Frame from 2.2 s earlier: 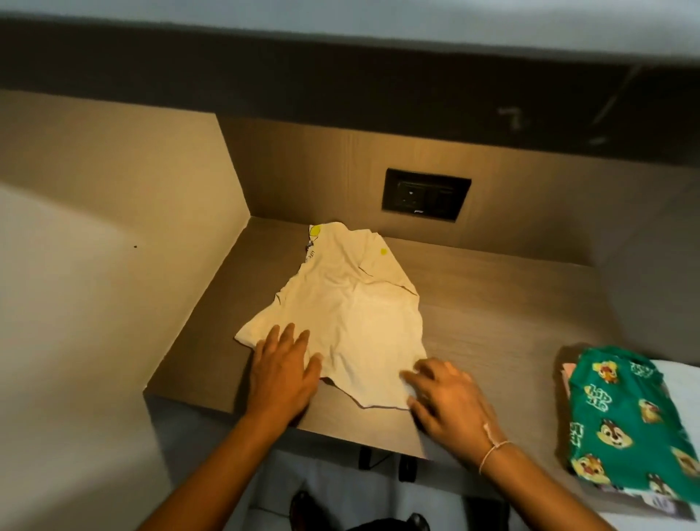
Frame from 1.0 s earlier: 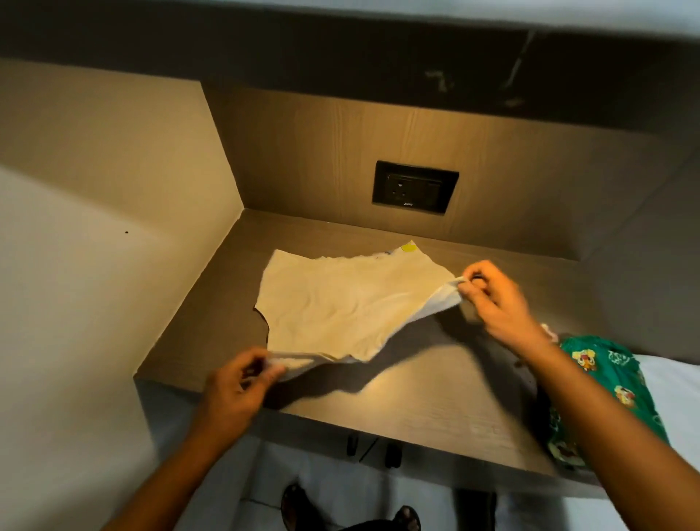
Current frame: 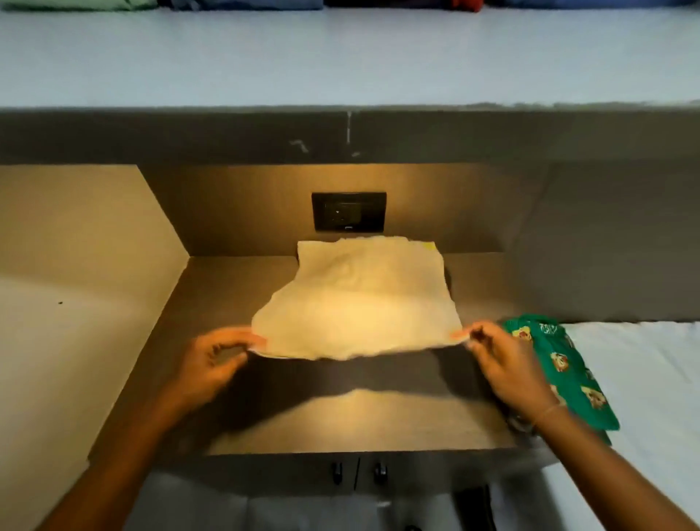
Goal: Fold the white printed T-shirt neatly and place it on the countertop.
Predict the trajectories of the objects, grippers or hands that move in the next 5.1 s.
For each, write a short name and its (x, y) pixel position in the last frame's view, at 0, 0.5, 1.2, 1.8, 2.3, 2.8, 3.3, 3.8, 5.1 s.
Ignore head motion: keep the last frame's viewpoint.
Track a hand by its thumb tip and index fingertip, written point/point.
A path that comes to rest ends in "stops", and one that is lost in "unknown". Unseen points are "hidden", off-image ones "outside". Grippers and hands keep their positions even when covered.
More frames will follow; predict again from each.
white printed T-shirt: (361, 301) (355, 360) (358, 355) (360, 252) (356, 366) (356, 368) (352, 363) (353, 327) (341, 351)
left hand: (243, 355)/(259, 340) (324, 350)/(320, 318) (300, 343)/(297, 340) (275, 245)/(280, 238) (287, 394)/(294, 377) (310, 352)/(303, 323) (291, 341)/(290, 334) (277, 343)/(282, 331) (315, 321)/(316, 293)
right hand: (468, 343)/(461, 338) (389, 344)/(394, 317) (420, 348)/(420, 343) (448, 256)/(444, 259) (410, 395)/(410, 377) (407, 359)/(414, 329) (408, 340)/(408, 338) (422, 357)/(420, 347) (353, 408)/(346, 388)

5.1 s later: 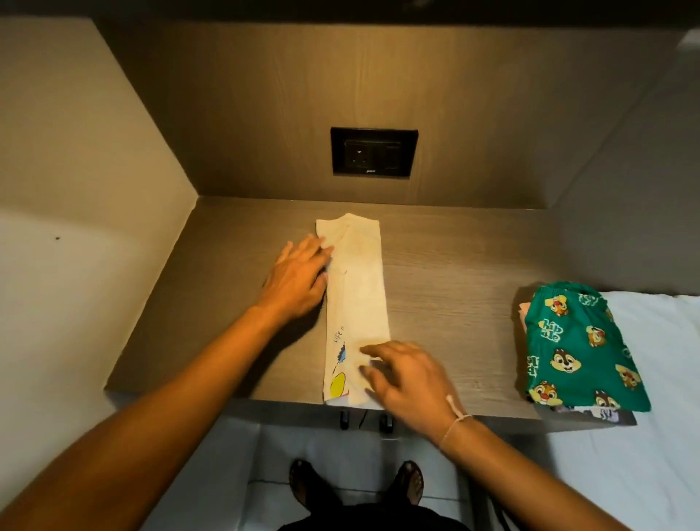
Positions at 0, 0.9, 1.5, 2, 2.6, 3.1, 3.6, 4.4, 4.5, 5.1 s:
white printed T-shirt: (354, 307) (364, 338) (363, 318) (361, 317) (370, 310) (558, 333) (592, 341) (486, 321) (444, 315) (359, 305)
stack of folded clothes with green cartoon-print garment: (582, 350) (582, 350) (582, 350) (582, 350) (582, 350) (582, 350) (582, 350) (494, 362) (451, 360) (358, 366)
left hand: (329, 273)/(331, 243) (337, 349)/(335, 344) (356, 302)/(345, 264) (337, 300)/(314, 280) (360, 306)/(347, 291) (536, 329)/(516, 287) (590, 358)/(575, 282) (472, 327)/(468, 282) (431, 322)/(426, 277) (330, 295)/(304, 280)
right hand: (364, 367)/(358, 346) (382, 353)/(383, 343) (377, 298)/(379, 273) (389, 318)/(408, 290) (389, 309)/(393, 304) (581, 324)/(591, 305) (605, 331)/(635, 295) (503, 323)/(524, 288) (460, 316)/(480, 280) (386, 308)/(419, 291)

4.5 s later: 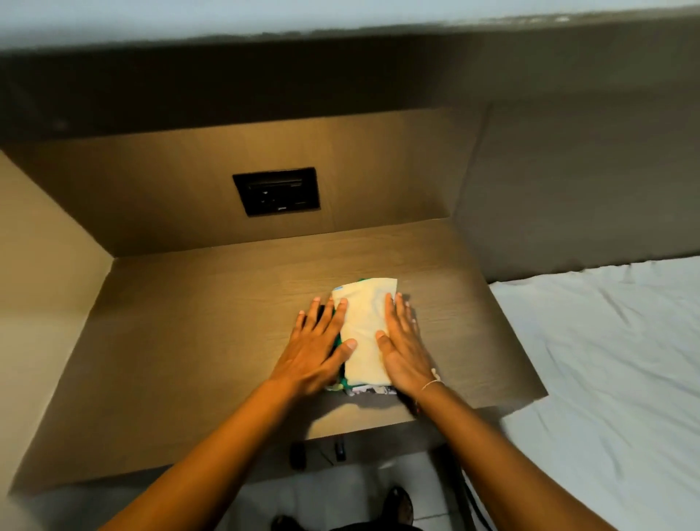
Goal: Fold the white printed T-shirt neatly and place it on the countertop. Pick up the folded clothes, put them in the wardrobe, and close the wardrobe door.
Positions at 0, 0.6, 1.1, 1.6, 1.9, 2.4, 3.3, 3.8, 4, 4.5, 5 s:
white printed T-shirt: (365, 331) (292, 336) (293, 333) (298, 374) (298, 398) hidden outside outside outside outside hidden
stack of folded clothes with green cartoon-print garment: (350, 374) (275, 398) (287, 409) (301, 481) outside hidden outside outside outside outside outside
left hand: (353, 340)/(342, 299) (254, 334)/(230, 324) (269, 338)/(263, 317) (273, 381)/(242, 351) (259, 417)/(219, 377) unknown
right hand: (381, 329)/(392, 292) (309, 336)/(342, 312) (298, 342)/(328, 323) (306, 383)/(328, 336) (298, 421)/(322, 362) unknown

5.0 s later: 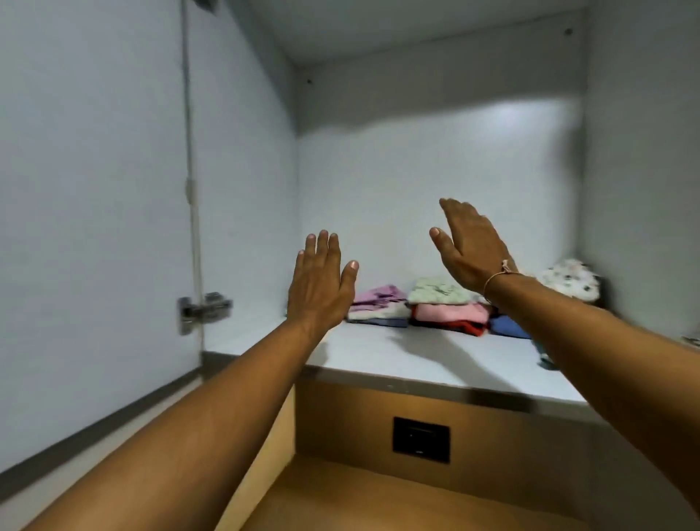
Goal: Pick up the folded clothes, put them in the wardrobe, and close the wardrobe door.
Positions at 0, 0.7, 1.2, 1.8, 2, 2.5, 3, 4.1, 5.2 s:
brown wardrobe door with black handle: (93, 219) outside outside (243, 127) (271, 141) (274, 162) (248, 119) stops
brown wardrobe door with black handle: outside outside outside outside outside outside outside outside (598, 176)
left hand: (351, 260)/(331, 231) outside outside (309, 235)/(302, 176) (343, 241)/(331, 191) (350, 247)/(339, 201) (489, 154)/(488, 52) unknown
right hand: (437, 229)/(445, 200) outside outside (348, 161)/(353, 87) (381, 182)/(387, 120) (388, 188)/(393, 134) outside unknown

